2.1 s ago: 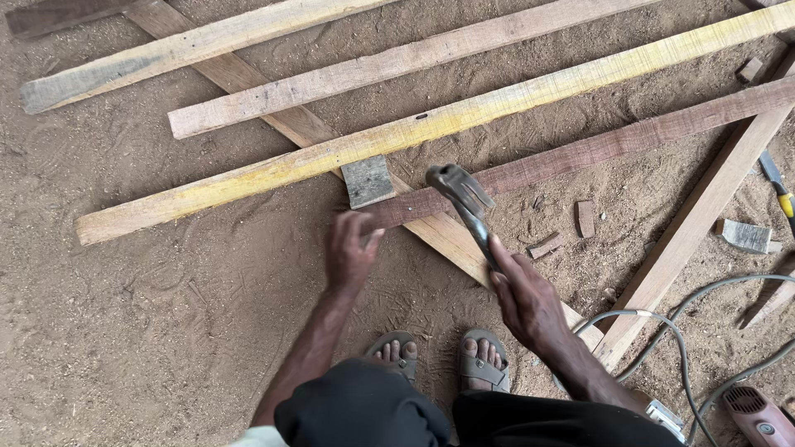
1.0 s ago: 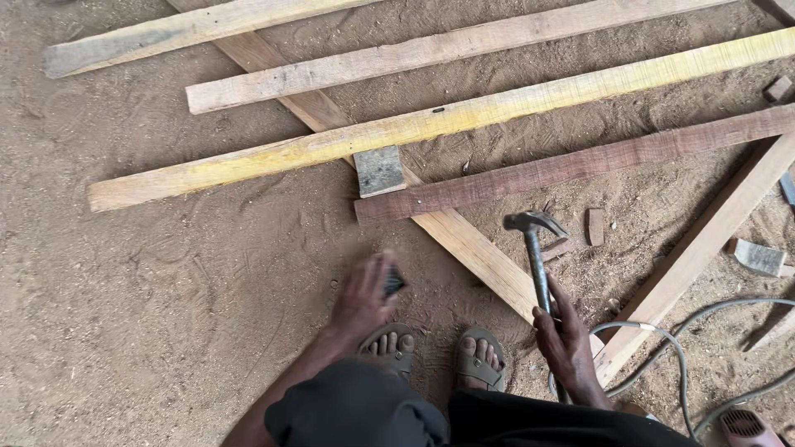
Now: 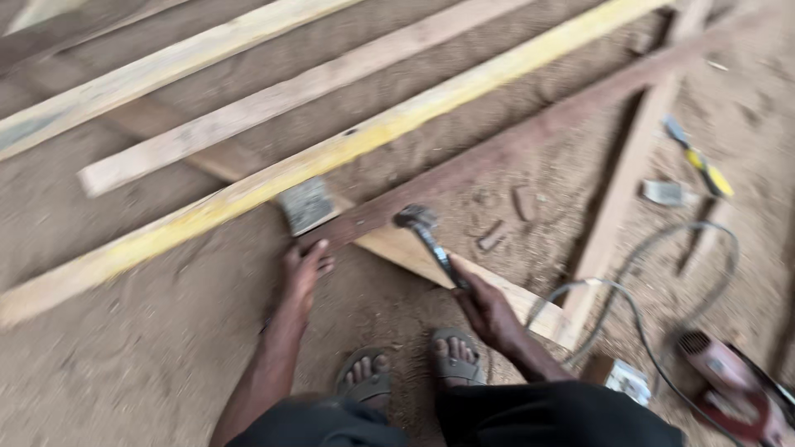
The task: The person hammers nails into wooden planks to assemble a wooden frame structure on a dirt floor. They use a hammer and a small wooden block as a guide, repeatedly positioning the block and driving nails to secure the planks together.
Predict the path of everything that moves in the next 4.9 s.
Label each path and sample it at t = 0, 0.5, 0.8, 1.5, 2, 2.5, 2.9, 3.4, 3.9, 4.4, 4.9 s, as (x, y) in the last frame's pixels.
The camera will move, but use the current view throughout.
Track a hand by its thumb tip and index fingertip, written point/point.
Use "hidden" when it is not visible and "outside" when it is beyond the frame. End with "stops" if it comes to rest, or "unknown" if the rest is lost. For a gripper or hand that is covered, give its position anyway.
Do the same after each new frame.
steel claw hammer: (440, 256) (407, 243) (437, 251) (388, 210) (418, 232) (395, 239) (453, 234) (473, 253) (473, 251) (470, 272) (446, 238)
left hand: (323, 244)/(320, 240) (335, 245)/(329, 247) (335, 242)/(330, 246) (339, 238)/(324, 242) (331, 227)/(327, 232) (333, 244)/(329, 249) (315, 324)/(303, 317) (333, 334)/(327, 329) (362, 245)/(361, 245) (371, 235)/(370, 232) (373, 226)/(369, 217)
right hand: (455, 295)/(454, 260) (436, 281)/(421, 248) (466, 300)/(454, 273) (427, 257)/(420, 240) (451, 272)/(434, 248) (427, 269)/(411, 241) (475, 274)/(471, 233) (487, 291)/(485, 257) (489, 286)/(484, 252) (489, 309)/(483, 274) (473, 276)/(465, 239)

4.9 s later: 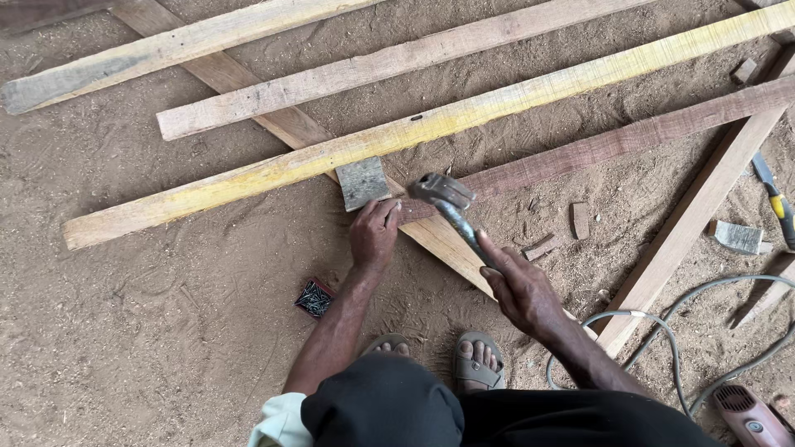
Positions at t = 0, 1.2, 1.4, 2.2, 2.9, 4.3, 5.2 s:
steel claw hammer: (465, 231) (421, 210) (467, 246) (440, 228) (427, 207) (494, 279) (501, 264)
square grey wooden block: (363, 183) (363, 183) (363, 183) (363, 183) (363, 183) (359, 179) (198, 234)
left hand: (396, 208)/(394, 199) (364, 249)/(368, 215) (362, 252)/(369, 216) (359, 259)/(370, 217) (332, 204)/(322, 200) (348, 179)/(336, 186) (175, 242)/(180, 242)
right hand: (483, 273)/(483, 235) (452, 256)/(443, 222) (472, 280)/(467, 256) (457, 276)/(451, 244) (454, 255)/(450, 217) (500, 313)/(506, 306) (510, 298)/(511, 289)

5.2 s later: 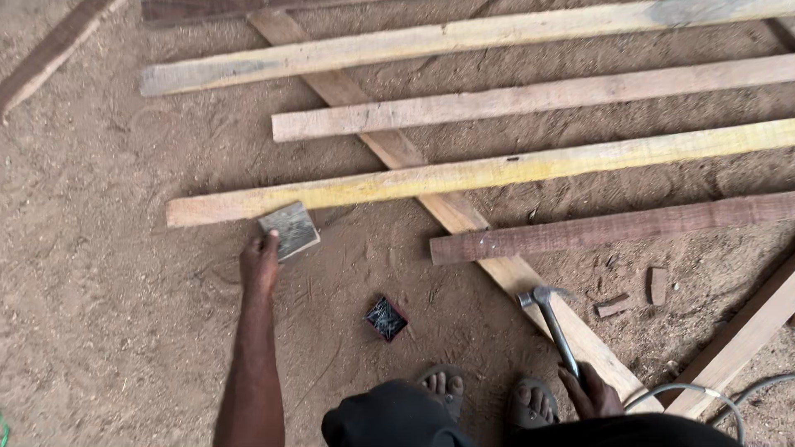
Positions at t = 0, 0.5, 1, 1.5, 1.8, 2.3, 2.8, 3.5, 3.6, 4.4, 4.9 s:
steel claw hammer: (559, 338) (564, 325) (503, 284) (485, 202) (460, 103) (411, 66) (450, 82) (449, 88) (418, 94) (404, 86) (566, 290)
square grey wooden block: (289, 231) (272, 203) stops
left hand: (274, 232)/(275, 234) (402, 364)/(398, 345) (360, 277)/(357, 264) (340, 119)/(341, 126) (369, 75)/(370, 71) (363, 91)/(362, 78) (361, 126)/(355, 90) (355, 131)/(353, 94) (360, 126)/(360, 89) (354, 122)/(362, 87) (366, 197)/(367, 182)
right hand: (564, 374)/(565, 366) (576, 363)/(577, 357) (510, 315)/(505, 311) (485, 227)/(488, 219) (471, 139)/(473, 100) (438, 121)/(432, 87) (452, 124)/(445, 87) (451, 129)/(447, 96) (437, 136)/(431, 106) (432, 116)/(423, 86) (556, 315)/(557, 308)

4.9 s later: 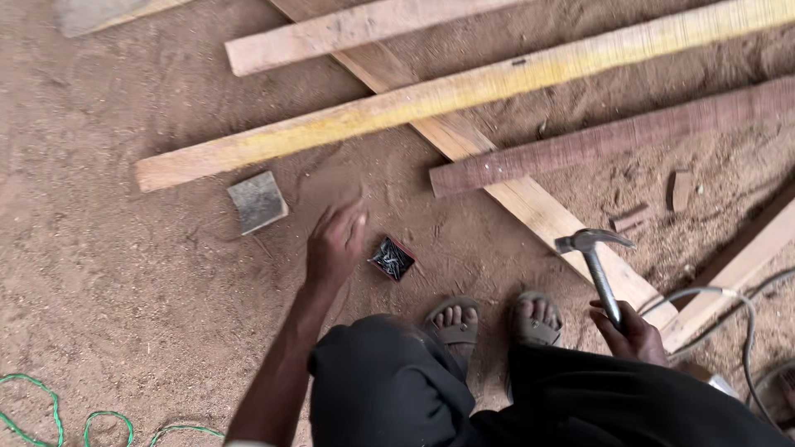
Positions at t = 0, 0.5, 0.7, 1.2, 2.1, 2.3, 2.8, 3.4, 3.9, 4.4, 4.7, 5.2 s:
steel claw hammer: (602, 286) (633, 306) (689, 322) (723, 365) outside outside outside outside outside outside outside outside
small red box of nails: (391, 258) (405, 302) (397, 277) (463, 152) (716, 36) (752, 47) (774, 196) outside outside stops
square grey wooden block: (257, 202) (257, 202) (257, 202) (257, 202) (257, 202) (257, 202) (257, 202) (257, 202) (257, 202) (257, 202) (257, 202) (300, 248)
left hand: (362, 218)/(360, 200) (394, 289)/(385, 289) (387, 254)/(380, 251) (442, 119)/(428, 123) (707, 22)/(691, 23) (743, 29)/(730, 30) (782, 174)/(768, 168) (782, 113)/outside outside outside (323, 229)/(305, 244) (302, 251)/(306, 268)
right hand: (595, 316)/(594, 307) (595, 326)/(591, 315) (629, 339)/(627, 332) (656, 372)/(670, 364) outside outside outside outside outside outside outside (650, 56)/(644, 38)

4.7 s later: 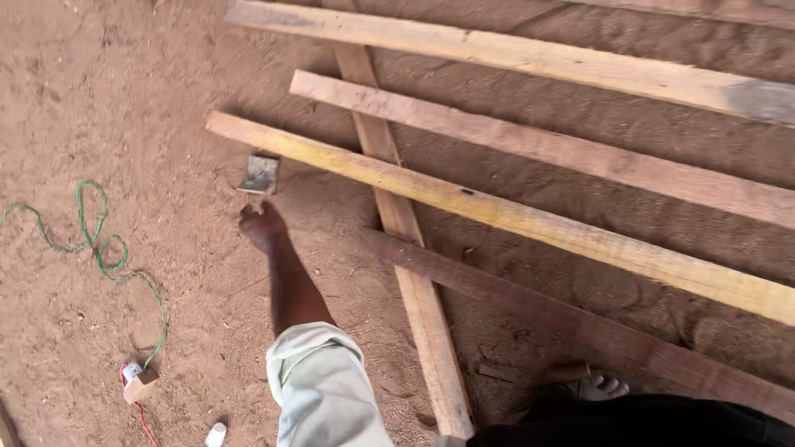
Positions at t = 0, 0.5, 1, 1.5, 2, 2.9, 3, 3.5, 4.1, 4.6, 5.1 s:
square grey wooden block: (258, 175) (218, 203) (454, 188) outside outside outside stops
left hand: (263, 196)/(247, 203) (240, 207)/(242, 223) (396, 141)/(387, 146) outside outside outside outside outside outside outside outside
right hand: (542, 73)/(559, 61) (535, 155)/(548, 135) outside outside outside outside outside outside outside outside outside

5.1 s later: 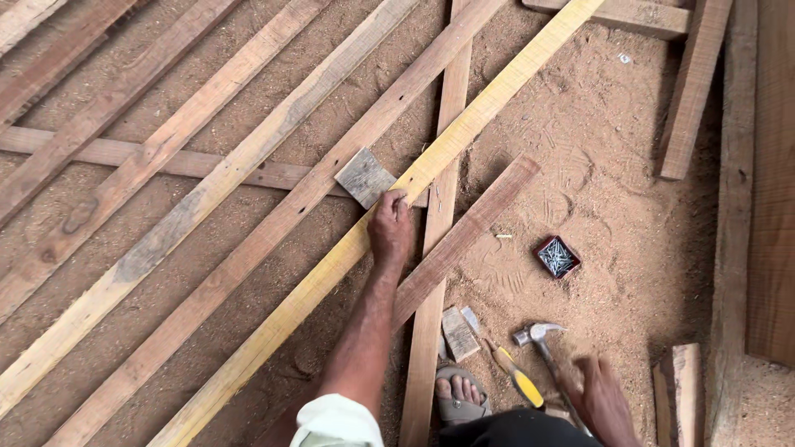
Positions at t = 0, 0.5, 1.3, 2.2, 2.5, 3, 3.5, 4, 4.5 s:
steel claw hammer: (556, 376) (523, 319) (423, 202) (453, 166) (440, 213) (438, 209) (446, 324) stops
left hand: (406, 203)/(406, 197) (395, 199)/(393, 191) (394, 214)/(389, 198) (380, 225)/(363, 193) (383, 226)/(368, 193) (380, 232)/(363, 200) (415, 245)/(393, 220) (445, 267)/(428, 237) (507, 283)/(502, 261)
right hand: (553, 372)/(569, 362) (554, 356)/(556, 327) (459, 258)/(456, 226) (467, 239)/(457, 206) (464, 245)/(453, 210) (456, 259)/(455, 227) (491, 280)/(495, 278) (509, 250)/(515, 252) (526, 253)/(523, 255)

